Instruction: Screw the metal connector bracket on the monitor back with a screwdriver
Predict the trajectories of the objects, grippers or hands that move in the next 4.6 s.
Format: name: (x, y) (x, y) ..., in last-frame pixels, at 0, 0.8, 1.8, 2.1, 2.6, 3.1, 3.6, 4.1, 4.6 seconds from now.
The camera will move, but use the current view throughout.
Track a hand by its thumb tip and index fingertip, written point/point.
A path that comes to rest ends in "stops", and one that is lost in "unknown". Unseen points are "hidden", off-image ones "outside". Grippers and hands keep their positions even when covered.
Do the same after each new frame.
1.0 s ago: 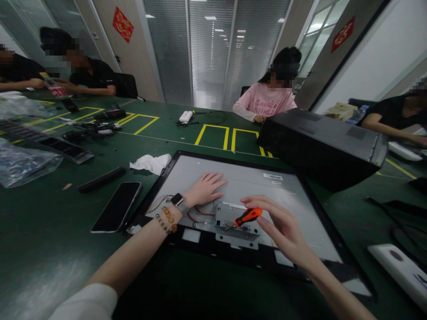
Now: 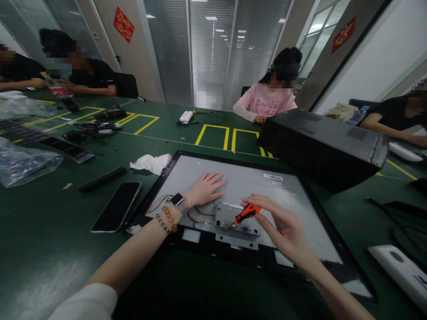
orange and black screwdriver: (244, 214) (244, 217) (244, 217) (244, 219) (246, 217) (264, 215) (261, 215) (268, 218) (272, 219)
right hand: (257, 214)/(245, 204) (257, 218)/(242, 203) (252, 218)/(246, 201) (251, 224)/(242, 202) (252, 221)/(247, 201) (269, 218)/(259, 210) (267, 217)/(252, 201) (272, 212)/(260, 202) (279, 218)/(266, 209)

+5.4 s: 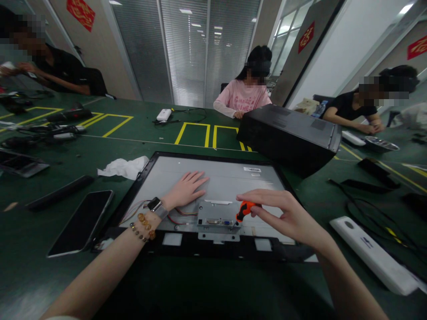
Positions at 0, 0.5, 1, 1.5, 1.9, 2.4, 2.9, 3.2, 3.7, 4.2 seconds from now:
orange and black screwdriver: (244, 211) (244, 217) (250, 214) (250, 213) (250, 211) (252, 211) (249, 211) (247, 212) (245, 217) (244, 215)
right hand: (250, 208)/(235, 199) (248, 221)/(235, 211) (243, 223)/(258, 216) (261, 216)/(242, 202) (259, 210)/(244, 201) (251, 214)/(252, 208) (255, 210)/(244, 202) (258, 210)/(243, 205) (256, 218)/(238, 207) (255, 215)/(237, 204)

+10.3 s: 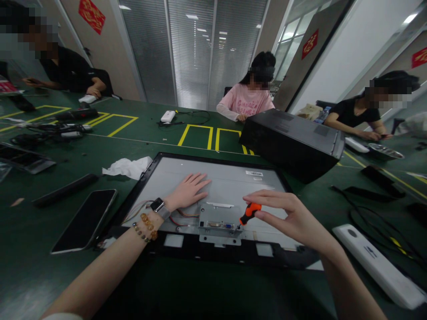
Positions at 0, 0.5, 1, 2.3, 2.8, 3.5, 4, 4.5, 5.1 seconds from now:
right hand: (256, 212)/(242, 201) (254, 214)/(243, 204) (254, 226)/(245, 215) (257, 210)/(244, 197) (258, 211)/(245, 200) (259, 209)/(243, 199) (258, 210)/(244, 199) (254, 221)/(242, 209) (255, 208)/(238, 194)

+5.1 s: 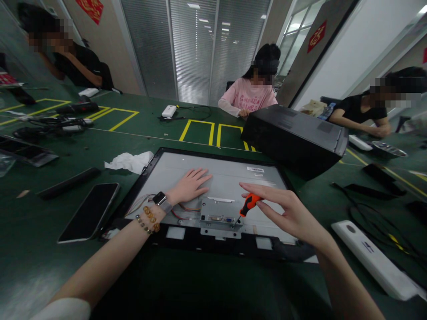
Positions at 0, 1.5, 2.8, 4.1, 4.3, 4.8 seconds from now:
orange and black screwdriver: (248, 204) (254, 211) (247, 205) (249, 209) stops
right hand: (257, 203)/(240, 188) (249, 215)/(252, 209) (253, 203)/(239, 190) (259, 209)/(241, 195) (255, 212)/(240, 201) (253, 213)/(239, 202)

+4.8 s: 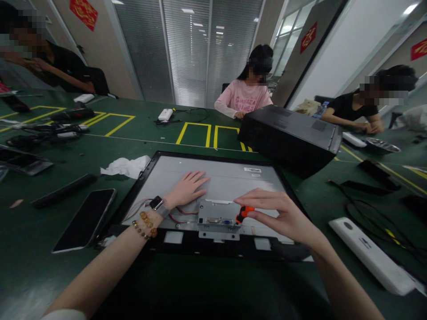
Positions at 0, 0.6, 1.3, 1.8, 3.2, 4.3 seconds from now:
orange and black screwdriver: (243, 213) (243, 210) (242, 212) (248, 216) (245, 210) (247, 204)
right hand: (249, 215)/(235, 205) (250, 209)/(234, 198) (248, 213)/(233, 202) (244, 227)/(245, 217) (250, 205)/(239, 199) (250, 203)/(242, 196)

